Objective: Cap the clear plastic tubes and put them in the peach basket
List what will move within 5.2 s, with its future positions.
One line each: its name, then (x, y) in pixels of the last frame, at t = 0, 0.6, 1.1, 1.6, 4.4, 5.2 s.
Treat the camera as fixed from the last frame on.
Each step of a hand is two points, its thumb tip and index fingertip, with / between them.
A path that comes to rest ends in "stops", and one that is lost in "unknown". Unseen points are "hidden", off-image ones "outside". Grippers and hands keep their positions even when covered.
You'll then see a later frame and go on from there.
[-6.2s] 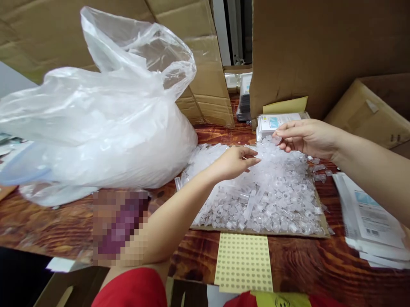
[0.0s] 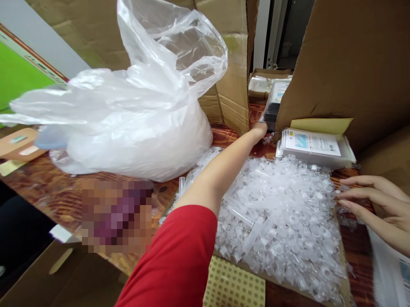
stack of printed packaging bags: (314, 147) (314, 147) (314, 147) (314, 147) (309, 147) (304, 147)
right hand: (347, 205)/(336, 198) (349, 203)/(340, 197) (351, 201)/(342, 195) (359, 150)/(364, 158) (327, 138)/(322, 147) unknown

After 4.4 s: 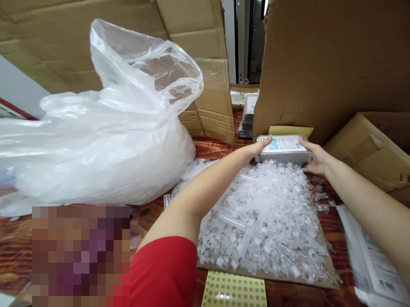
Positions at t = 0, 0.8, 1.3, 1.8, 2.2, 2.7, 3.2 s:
stack of printed packaging bags: (283, 148) (279, 149) (283, 146) (288, 163) (287, 162) (300, 133) (308, 132)
left hand: (273, 134)/(273, 149) (274, 145)/(269, 154) (274, 150)/(273, 150) (266, 184)/(260, 160) (256, 168)/(256, 160) (239, 143)/(234, 150) (241, 156)/(237, 152)

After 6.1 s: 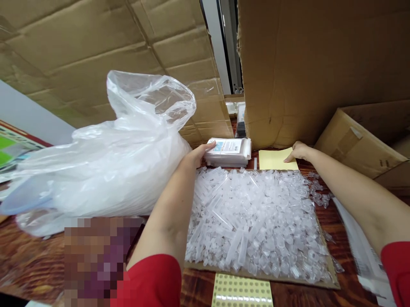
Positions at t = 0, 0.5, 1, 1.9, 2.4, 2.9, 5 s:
plain yellow sheet: (277, 159) (278, 159) (262, 108) (229, 138) (229, 137) stops
right hand: (282, 164)/(289, 152) (279, 152)/(284, 153) (287, 101)/(280, 111) (246, 140)/(242, 143) (246, 141)/(246, 142) (266, 146)/(266, 143) (306, 153)/(305, 148)

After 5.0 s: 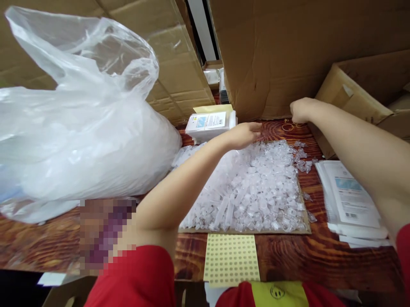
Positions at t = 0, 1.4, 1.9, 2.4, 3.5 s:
right hand: (292, 124)/(291, 119) (299, 175)/(291, 157) (295, 168)/(292, 161) (297, 152)/(291, 148) (234, 105)/(235, 129)

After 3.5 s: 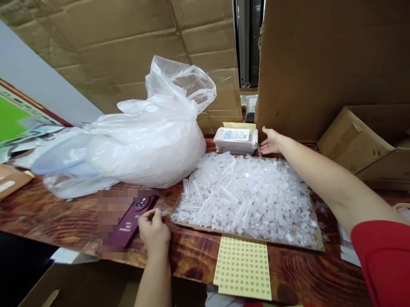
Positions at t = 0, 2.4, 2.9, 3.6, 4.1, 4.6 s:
right hand: (260, 125)/(256, 145) (296, 150)/(295, 154) (345, 251)/(335, 252) (334, 239)/(326, 231) (315, 211)/(309, 193) (314, 200)/(312, 194)

